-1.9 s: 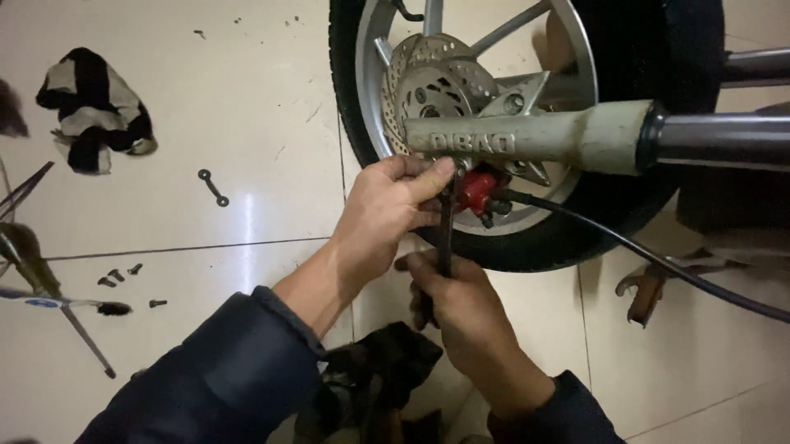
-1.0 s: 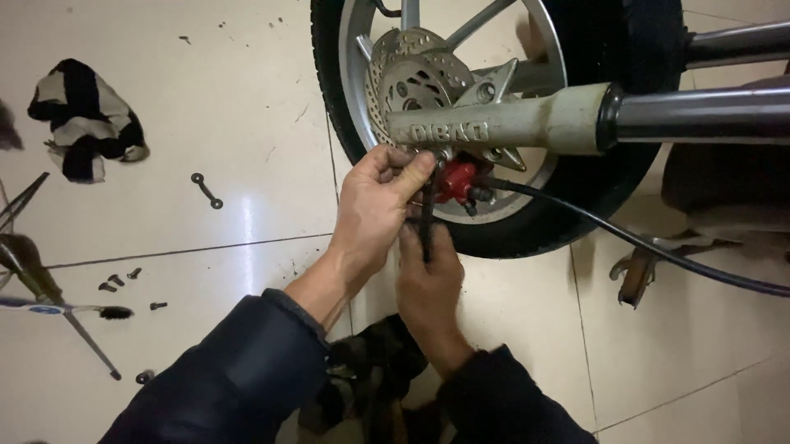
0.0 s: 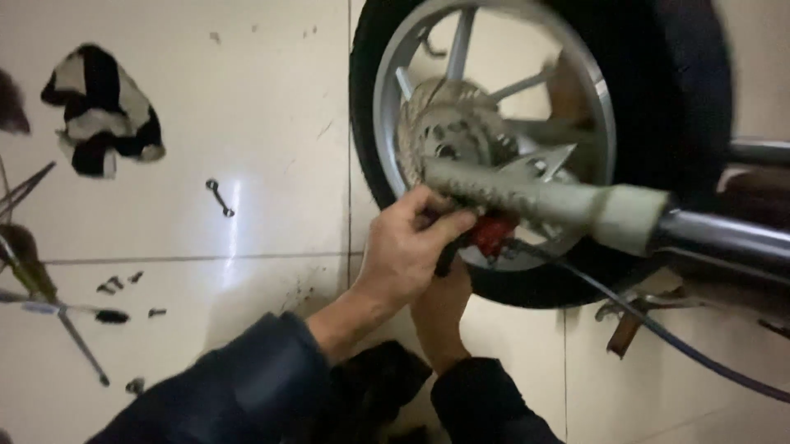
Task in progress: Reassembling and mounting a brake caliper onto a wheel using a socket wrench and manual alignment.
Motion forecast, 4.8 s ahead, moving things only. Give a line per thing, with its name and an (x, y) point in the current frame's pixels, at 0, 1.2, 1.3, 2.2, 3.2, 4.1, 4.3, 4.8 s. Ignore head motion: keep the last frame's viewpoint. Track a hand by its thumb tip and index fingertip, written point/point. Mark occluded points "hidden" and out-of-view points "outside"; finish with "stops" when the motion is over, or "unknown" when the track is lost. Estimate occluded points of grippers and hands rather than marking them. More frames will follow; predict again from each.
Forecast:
dark metal socket wrench: (446, 261) (459, 263) (461, 260) (465, 277) (452, 265) (459, 280) (466, 282) (477, 280)
left hand: (471, 212)/(454, 210) (431, 198)/(433, 208) (433, 197)/(437, 205) (465, 223)/(456, 223) (443, 213)/(440, 203) (452, 227)/(455, 220) (463, 228)/(463, 223) (477, 230)/(478, 224)
right hand: (431, 251)/(437, 257) (466, 286)/(461, 285) (468, 290)/(470, 302) (450, 293)/(460, 320) (445, 268)/(432, 304) (449, 300)/(433, 329) (457, 303)/(439, 321) (465, 297)/(442, 310)

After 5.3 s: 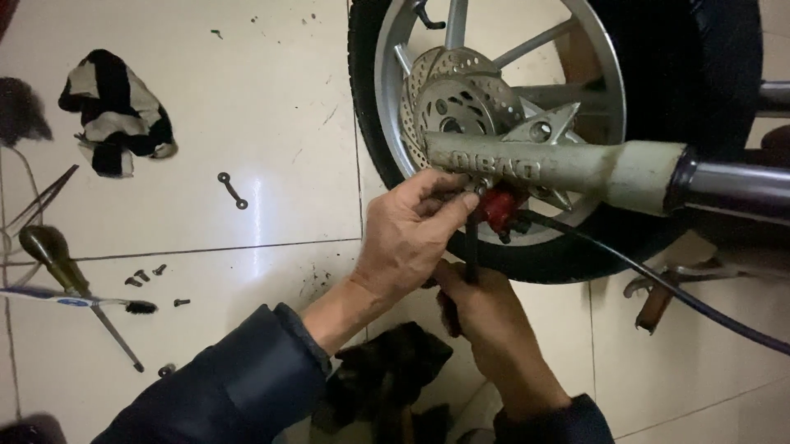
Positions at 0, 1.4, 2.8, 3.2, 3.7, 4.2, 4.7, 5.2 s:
dark metal socket wrench: (472, 255) hidden (461, 263) (454, 257) (458, 250) (460, 254) (450, 252) (457, 247)
left hand: (473, 199)/(474, 188) (675, 258)/(619, 104) (477, 224)/(421, 121) (476, 230)/(422, 118) (466, 201)/(459, 189) (472, 190)/(466, 188) (427, 186)/(437, 203) (424, 185)/(431, 199)
right hand: (432, 259)/(439, 288) (453, 274)/(450, 295) (443, 264)/(437, 269) (429, 242)/(432, 277) (435, 232)/(432, 281) (430, 243)/(420, 283) (443, 264)/(433, 288) (452, 259)/(450, 296)

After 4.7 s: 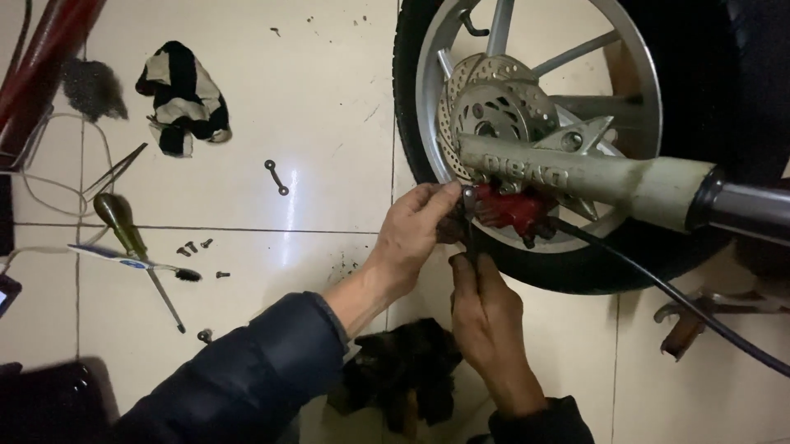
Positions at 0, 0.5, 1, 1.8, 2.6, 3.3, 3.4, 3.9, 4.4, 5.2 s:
dark metal socket wrench: (472, 249) (479, 246) (483, 248) (485, 240) (477, 247) (457, 249) (455, 251) (458, 240) (483, 240) (490, 237)
left hand: (455, 184)/(463, 202) (452, 184)/(458, 198) (454, 185)/(457, 200) (467, 182)/(465, 189) (476, 188)/(467, 192) (484, 186)/(465, 183) (475, 194)/(458, 187) (474, 194)/(459, 185) (472, 186)/(465, 191) (475, 186)/(463, 192)
right hand: (463, 260)/(452, 283) (472, 255)/(467, 291) (484, 263)/(476, 293) (482, 254)/(464, 276) (464, 255)/(451, 245) (435, 247)/(438, 267) (437, 244)/(445, 257) (456, 239)/(443, 278) (483, 257)/(465, 278) (495, 260)/(492, 299)

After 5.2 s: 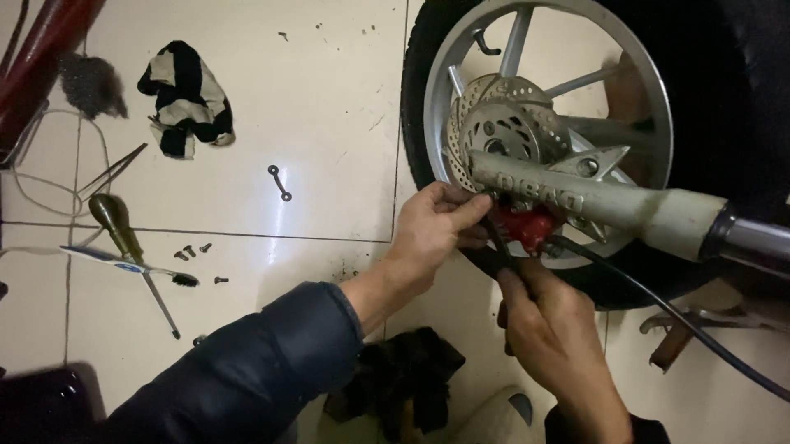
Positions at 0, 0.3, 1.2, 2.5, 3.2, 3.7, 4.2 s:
dark metal socket wrench: (501, 249) (501, 251) (483, 257) (476, 254) (489, 263) (502, 261) (503, 249)
left hand: (487, 198)/(473, 204) (486, 202)/(476, 203) (493, 210)/(472, 200) (497, 216)/(477, 212) (495, 213)/(475, 201) (494, 200)/(482, 206) (487, 195)/(476, 198)
right hand: (507, 273)/(502, 310) (505, 281)/(497, 283) (468, 244)/(454, 267) (451, 255)/(444, 255) (480, 254)/(473, 267) (495, 275)/(495, 287) (510, 281)/(502, 270)

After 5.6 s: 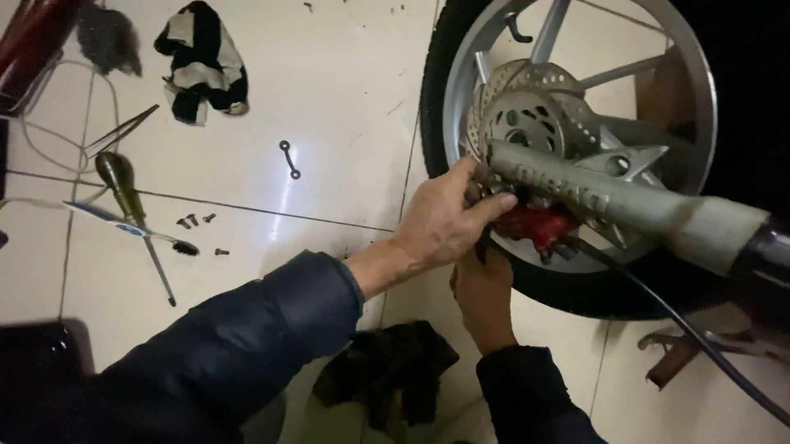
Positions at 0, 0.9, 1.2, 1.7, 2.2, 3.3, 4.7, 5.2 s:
dark metal socket wrench: (481, 249) (541, 282) (539, 280) (534, 284) (530, 280) (504, 260) (534, 271) (523, 279)
left hand: (516, 193)/(490, 180) (543, 214)/(529, 216) (535, 215)/(526, 221) (557, 227)/(525, 218) (543, 233)/(512, 210) (533, 226)/(520, 211) (530, 213)/(525, 210) (556, 232)/(533, 219)
right hand: (453, 231)/(454, 276) (517, 292)/(504, 321) (510, 288)/(485, 301) (502, 270)/(473, 298) (498, 260)/(480, 295) (462, 240)/(459, 270) (511, 282)/(482, 291) (486, 267)/(472, 307)

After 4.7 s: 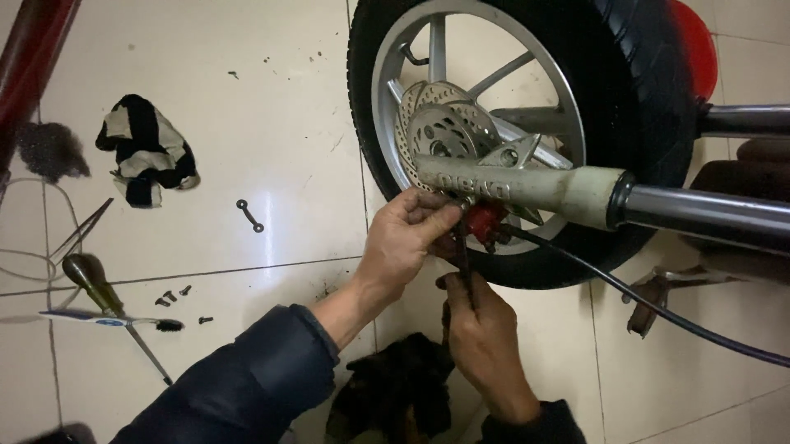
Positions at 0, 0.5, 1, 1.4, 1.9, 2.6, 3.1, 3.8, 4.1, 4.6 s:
dark metal socket wrench: (464, 261) (459, 270) (460, 275) (459, 282) (423, 309) (380, 341) (332, 367) stops
left hand: (455, 210)/(452, 208) (477, 222)/(459, 214) (480, 254)/(445, 224) (470, 260)/(444, 215) (405, 230)/(412, 226) (394, 313)/(382, 309) (343, 329)/(333, 321) (449, 225)/(433, 200) (468, 213)/(459, 198) (428, 228)/(419, 220)
right hand: (455, 275)/(435, 291) (438, 267)/(437, 307) (441, 284)/(439, 308) (447, 290)/(444, 307) (377, 212)/(378, 249) (368, 354)/(364, 375) (396, 391)/(427, 361) (407, 383)/(424, 374) stops

